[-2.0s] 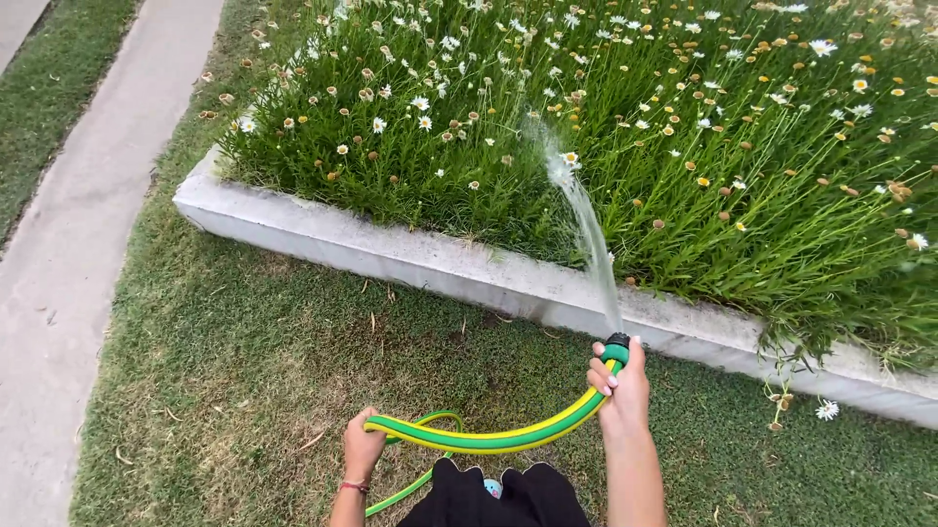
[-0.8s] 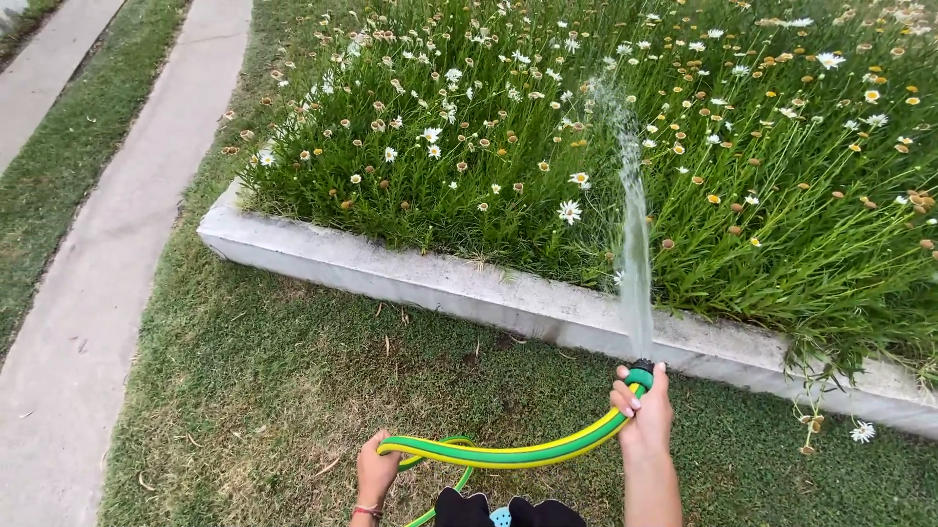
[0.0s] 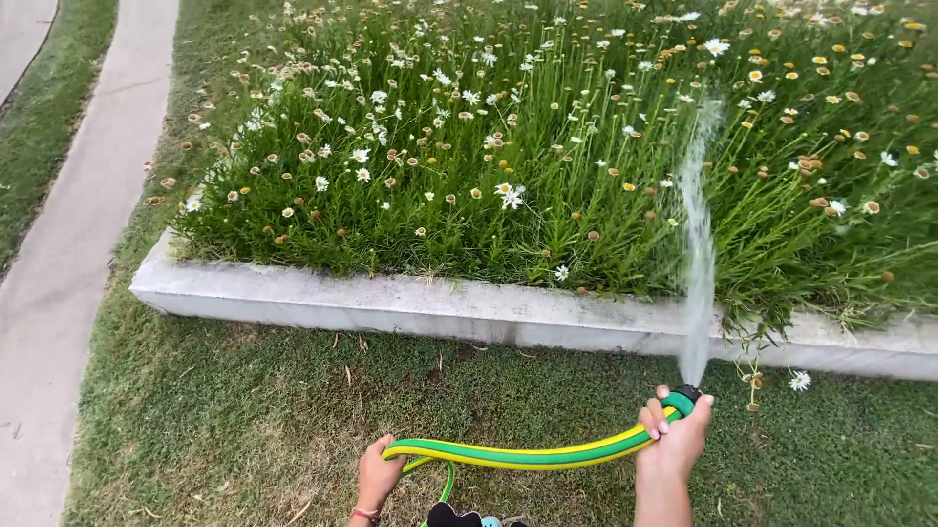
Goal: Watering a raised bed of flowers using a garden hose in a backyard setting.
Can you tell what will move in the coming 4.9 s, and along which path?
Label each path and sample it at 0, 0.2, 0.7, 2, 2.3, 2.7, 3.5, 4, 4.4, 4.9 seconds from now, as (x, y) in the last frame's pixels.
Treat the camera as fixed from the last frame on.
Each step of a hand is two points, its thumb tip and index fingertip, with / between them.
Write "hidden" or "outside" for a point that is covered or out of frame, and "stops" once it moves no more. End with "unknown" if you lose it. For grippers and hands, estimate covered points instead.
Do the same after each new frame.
green and yellow garden hose: (539, 460) (557, 465) (608, 492) outside outside (696, 524) (652, 500) (637, 505) (647, 506) (651, 510)
left hand: (404, 453)/(404, 457) (424, 454)/(421, 460) (461, 466)/(458, 474) (537, 487)/(536, 497) (530, 487)/(531, 497) (524, 478)/(524, 483) (498, 434)/(499, 439) (494, 433)/(486, 437) (492, 437)/(489, 439) (500, 440)/(496, 444)
right hand: (708, 395)/(680, 397) (735, 406)/(707, 400) (815, 440)/(777, 439) outside/(916, 507) outside/(917, 494) outside/(911, 481) (932, 515)/(901, 501) outside/(880, 511) outside/(909, 513) outside/(918, 526)

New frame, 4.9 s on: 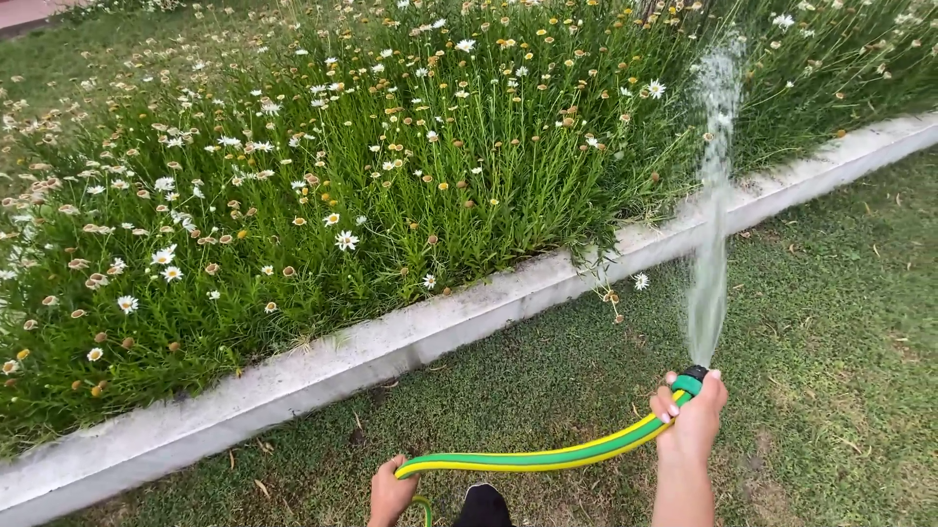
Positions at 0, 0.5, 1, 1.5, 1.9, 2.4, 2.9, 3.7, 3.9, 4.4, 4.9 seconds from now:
green and yellow garden hose: (548, 460) (545, 463) (548, 469) (514, 494) (474, 518) (481, 496) (499, 501) (519, 505) (496, 491) (446, 501) (412, 510)
left hand: (416, 472)/(412, 478) (417, 475)/(410, 483) (422, 486)/(411, 495) (382, 504)/(375, 508) (344, 521)/outside (351, 510)/(344, 519) (366, 522)/outside outside outside outside outside
right hand: (716, 372)/(700, 365) (711, 364)/(689, 360) (707, 370)/(686, 374) (668, 385)/(642, 388) (622, 413)/(601, 413) (641, 407)/(620, 415) (653, 398)/(632, 397) (667, 397)/(651, 395) (632, 379)/(610, 380) (561, 369)/(542, 377) (513, 369)/(500, 374)

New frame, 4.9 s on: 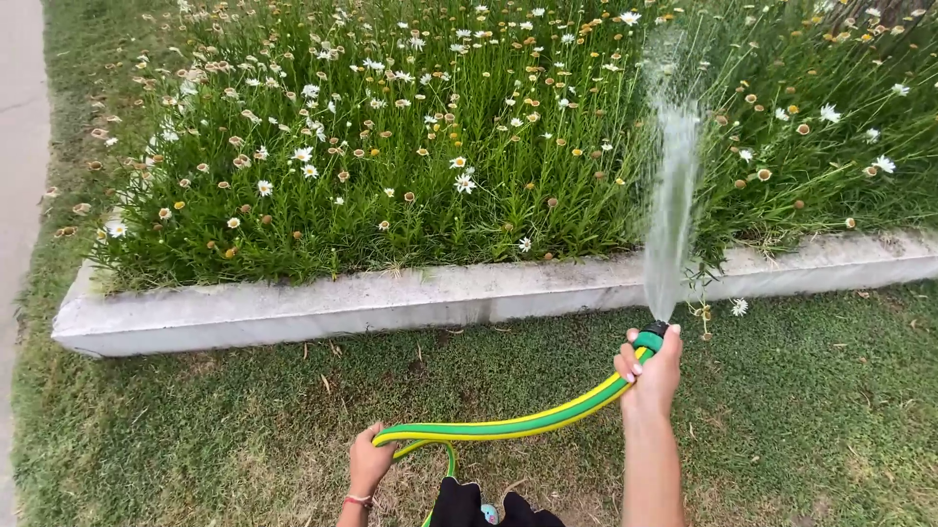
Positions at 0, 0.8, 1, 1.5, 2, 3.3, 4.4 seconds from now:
green and yellow garden hose: (519, 427) (504, 424) (501, 431) (496, 431) (504, 437) (484, 405) (485, 415)
right hand: (673, 326)/(656, 327) (645, 317)/(623, 329) (644, 317)/(621, 327) (629, 322)/(606, 332) (639, 328)/(617, 338) (593, 289)/(575, 299) (590, 291)/(574, 299)

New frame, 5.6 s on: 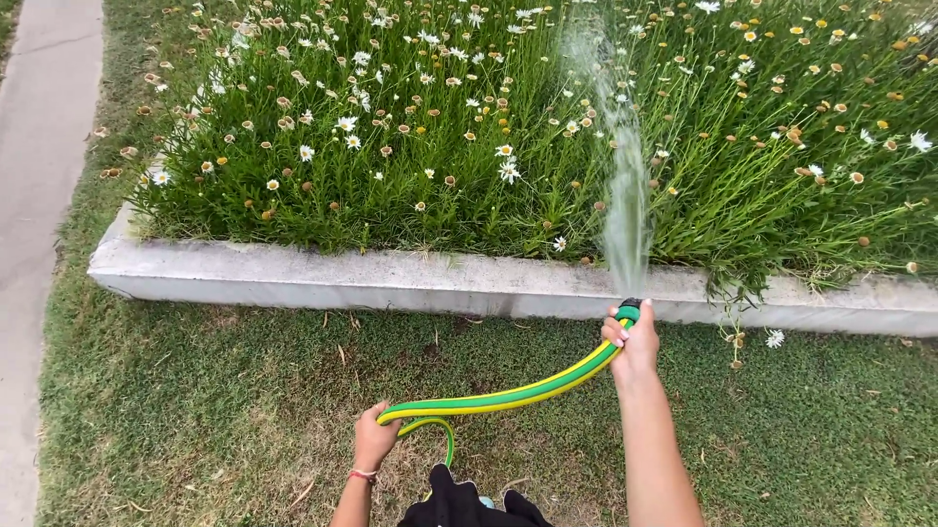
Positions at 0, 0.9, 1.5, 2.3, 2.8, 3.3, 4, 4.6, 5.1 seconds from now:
green and yellow garden hose: (510, 398) (494, 419) (480, 437) (499, 447) (575, 453) outside outside (885, 495) outside
left hand: (400, 420)/(404, 416) (384, 432)/(382, 437) (368, 449)/(362, 456) (382, 454)/(379, 464) (442, 457)/(441, 462) (523, 502)/(527, 513) outside (684, 453)/(684, 456) (746, 400)/(751, 406)
right hand: (646, 299)/(626, 304) (619, 299)/(595, 305) (583, 306)/(560, 323) (605, 328)/(589, 337) (724, 345)/(699, 352) (886, 428)/(846, 427) outside outside outside

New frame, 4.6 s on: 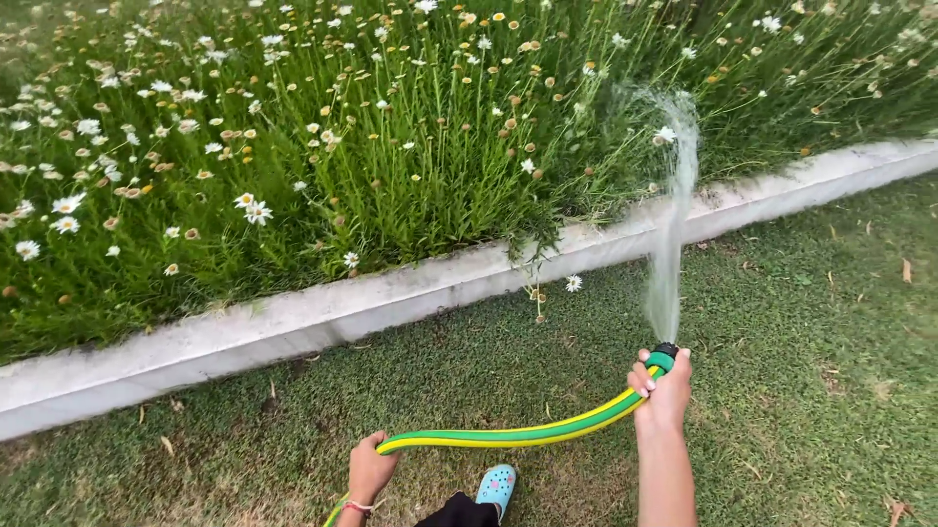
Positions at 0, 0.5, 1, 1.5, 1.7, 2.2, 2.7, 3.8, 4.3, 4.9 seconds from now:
green and yellow garden hose: (531, 435) (589, 360) (705, 287) (861, 240) (885, 250) (797, 248) (730, 245) (682, 252) (682, 256) (690, 248)
left hand: (403, 451)/(398, 455) (454, 378)/(454, 383) (563, 303)/(559, 308) (709, 209)/(705, 210) (724, 208)/(728, 207) (647, 245)/(642, 246) (599, 264)/(591, 269) (566, 283)/(566, 284) (563, 284)/(564, 282) (571, 268)/(568, 267)
right hand: (684, 350)/(667, 349) (757, 295)/(734, 291) (886, 242)/(859, 246) outside outside outside (907, 162)/(888, 164) (844, 161)/(827, 163) (836, 166)/(820, 165) (845, 158)/(830, 156)

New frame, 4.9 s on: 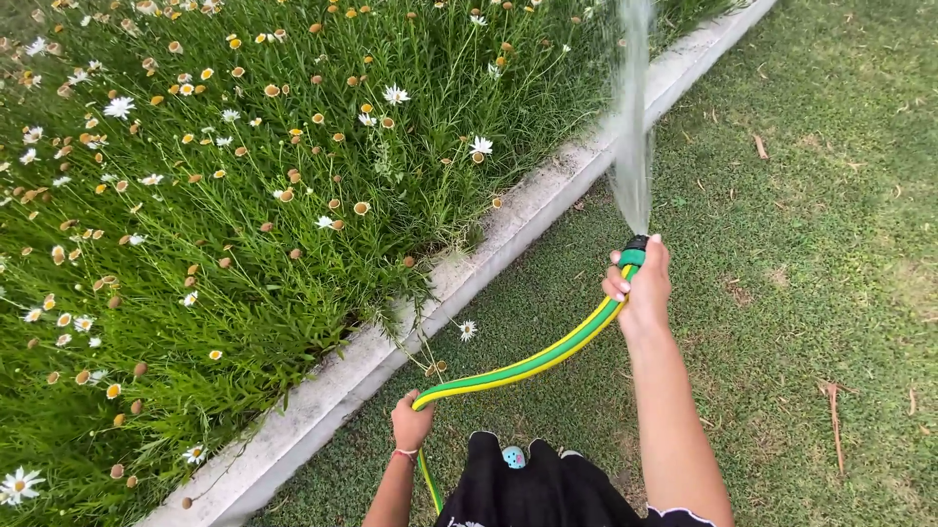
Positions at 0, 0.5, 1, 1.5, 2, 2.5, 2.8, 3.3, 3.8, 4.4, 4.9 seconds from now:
green and yellow garden hose: (536, 363) (555, 357) (581, 359) (614, 383) (618, 386) (626, 389) (627, 381) (613, 377) (611, 382) (597, 377) (580, 385)
left hand: (431, 401)/(429, 394) (423, 394)/(424, 398) (447, 389)/(447, 397) (461, 412)/(463, 414) (468, 415)/(468, 421) (478, 412)/(481, 418) (478, 405)/(479, 415) (473, 408)/(473, 417) (471, 415)/(475, 411) (464, 413)/(465, 411) (451, 423)/(452, 416)
right hand: (651, 238)/(634, 235) (690, 243)/(674, 240) (735, 246)/(718, 246) (789, 266)/(769, 269) (789, 271)/(773, 270) (810, 269)/(794, 270) (813, 259)/(792, 260) (782, 257)/(766, 255) (779, 254)/(759, 253) (747, 255)/(729, 253) (718, 254)/(700, 257)

